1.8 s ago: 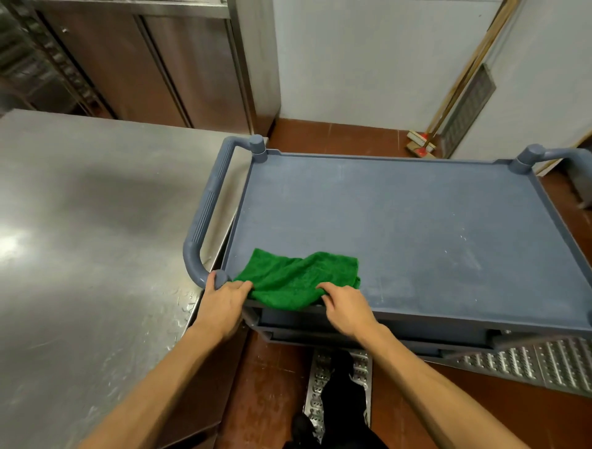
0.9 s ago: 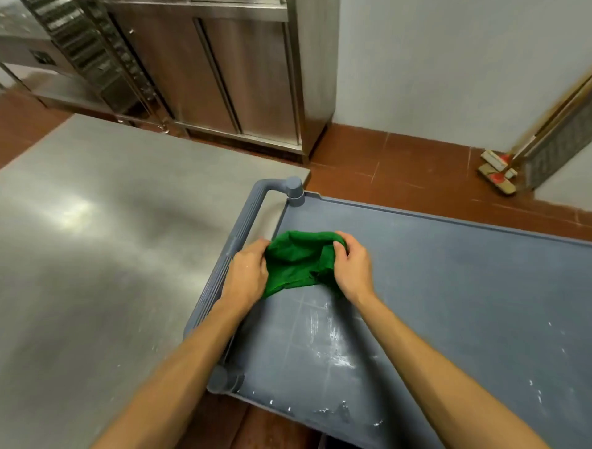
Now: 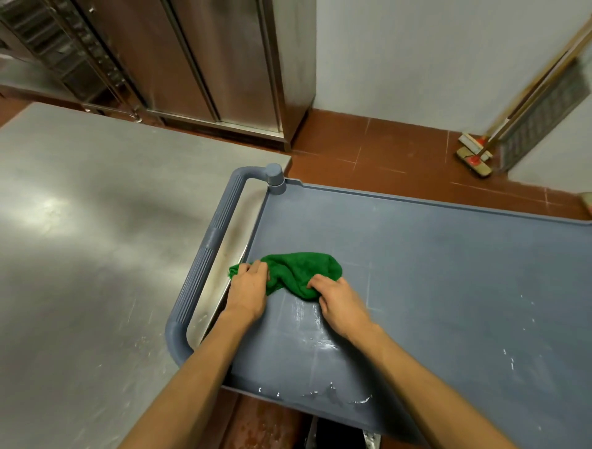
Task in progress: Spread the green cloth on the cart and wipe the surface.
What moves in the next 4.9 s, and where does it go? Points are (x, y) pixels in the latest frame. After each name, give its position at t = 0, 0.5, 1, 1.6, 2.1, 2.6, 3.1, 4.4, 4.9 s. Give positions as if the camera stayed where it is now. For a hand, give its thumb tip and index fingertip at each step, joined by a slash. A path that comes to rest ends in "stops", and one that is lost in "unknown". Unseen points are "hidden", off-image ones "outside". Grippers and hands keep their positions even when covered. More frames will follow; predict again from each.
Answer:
green cloth: (294, 272) (302, 316) (310, 367) (323, 400) (421, 437) (563, 390) (573, 274) (547, 289) (544, 333)
left hand: (252, 287)/(263, 277) (256, 330)/(266, 320) (259, 386)/(272, 374) (270, 429)/(286, 410) (344, 384)/(357, 372) (484, 333)/(486, 331) (510, 239)/(513, 235) (503, 293)/(507, 279) (499, 335)/(506, 319)
right hand: (326, 295)/(308, 286) (340, 346)/(324, 334) (359, 403)/(341, 389) (390, 445)/(365, 418) outside outside outside outside/(584, 294) outside/(585, 343)

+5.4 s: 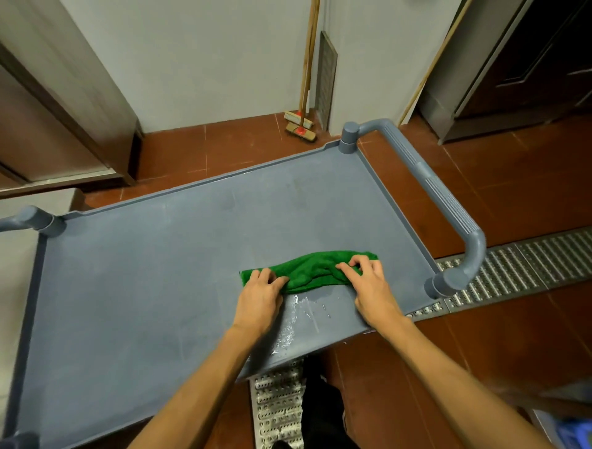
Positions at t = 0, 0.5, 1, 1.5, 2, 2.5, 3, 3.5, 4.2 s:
green cloth: (312, 271) (315, 277) (315, 276) (311, 281) (304, 308) (282, 337) (245, 355) (186, 379) (135, 396)
left hand: (279, 293)/(285, 276) (279, 303)/(288, 284) (284, 309)/(285, 291) (283, 310)/(284, 292) (270, 334)/(275, 315) (242, 363)/(253, 340) (201, 386)/(214, 360) (134, 417)/(150, 386) (86, 432)/(103, 400)
right hand: (369, 291)/(342, 267) (362, 289)/(351, 255) (359, 277)/(347, 257) (358, 277)/(344, 263) (353, 307)/(341, 290) (333, 334)/(320, 317) (298, 351)/(288, 332) (243, 375)/(234, 355) (179, 394)/(184, 367)

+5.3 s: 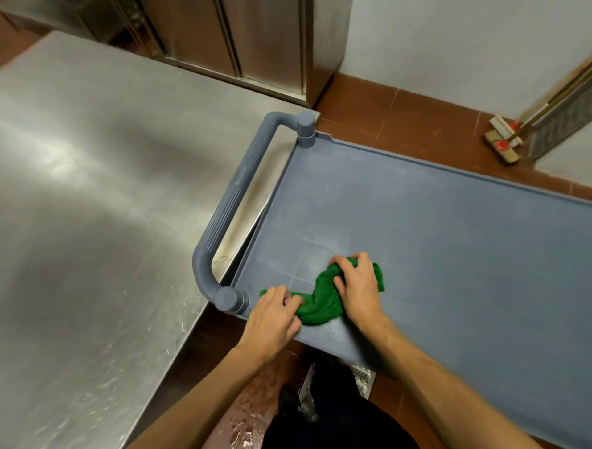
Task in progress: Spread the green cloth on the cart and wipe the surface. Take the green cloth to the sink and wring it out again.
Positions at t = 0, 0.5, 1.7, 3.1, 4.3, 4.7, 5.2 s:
green cloth: (324, 296) (294, 239) (326, 262) (358, 386) outside hidden hidden
left hand: (295, 316)/(296, 305) (280, 272)/(275, 259) (300, 293)/(304, 277) (300, 372)/(308, 360) outside unknown
right hand: (340, 282)/(335, 265) (310, 219)/(303, 205) (356, 272)/(348, 262) (380, 395)/(399, 369) unknown

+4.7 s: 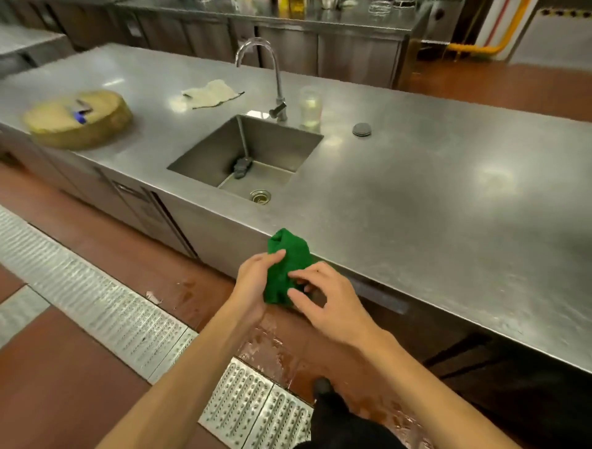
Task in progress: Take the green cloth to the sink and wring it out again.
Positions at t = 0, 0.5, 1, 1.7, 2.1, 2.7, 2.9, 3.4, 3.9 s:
green cloth: (288, 265) (232, 182) (216, 126) (224, 95) (223, 112) (219, 102) (217, 100) (220, 105) (219, 91)
left hand: (284, 254)/(287, 258) (231, 167)/(227, 169) (228, 140)/(224, 116) (225, 103)/(236, 98) (221, 114)/(226, 113) (214, 87)/(225, 95) (215, 81)/(228, 93) (222, 96)/(227, 101) (223, 84)/(210, 86)
right hand: (290, 292)/(288, 271) (218, 146)/(223, 162) (204, 105)/(213, 106) (239, 100)/(219, 61) (234, 116)/(236, 102) (231, 115)/(240, 98) (225, 111)/(229, 94) (236, 109)/(232, 81) (212, 107)/(218, 105)

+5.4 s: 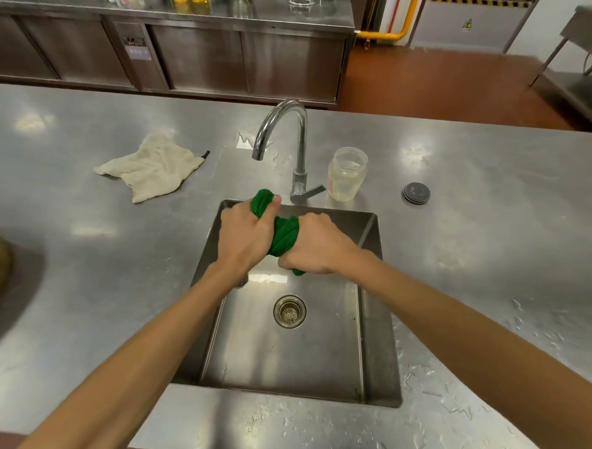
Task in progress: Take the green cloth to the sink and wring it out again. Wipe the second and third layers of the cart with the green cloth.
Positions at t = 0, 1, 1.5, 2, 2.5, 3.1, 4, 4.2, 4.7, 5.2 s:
green cloth: (280, 232) (286, 224) (309, 238) (434, 296) outside hidden hidden hidden hidden hidden
left hand: (276, 195)/(267, 224) (288, 190)/(279, 205) (303, 192)/(287, 221) (451, 254)/(421, 274) outside unknown
right hand: (288, 261)/(299, 253) (285, 275)/(292, 254) (311, 280)/(326, 265) (442, 345)/(448, 275) outside unknown

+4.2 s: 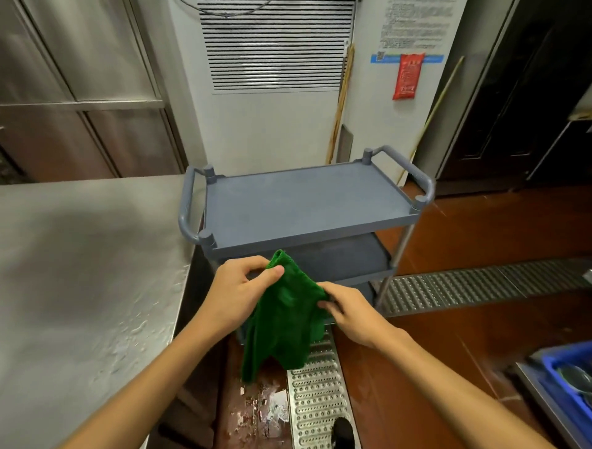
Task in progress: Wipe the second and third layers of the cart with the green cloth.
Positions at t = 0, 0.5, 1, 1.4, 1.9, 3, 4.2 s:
green cloth: (282, 315) (309, 248) (314, 230) (319, 226) (321, 236) (276, 210) (241, 213)
left hand: (280, 267)/(287, 276) (313, 203)/(311, 217) (324, 186)/(314, 201) (305, 188)/(297, 201) (285, 221)/(285, 229) (233, 205)/(233, 215) (231, 221)/(222, 217)
right hand: (321, 302)/(306, 288) (330, 265)/(324, 252) (333, 259)/(324, 246) (351, 240)/(351, 240) (352, 237)/(356, 236) (304, 194)/(304, 188) (237, 217)/(240, 202)

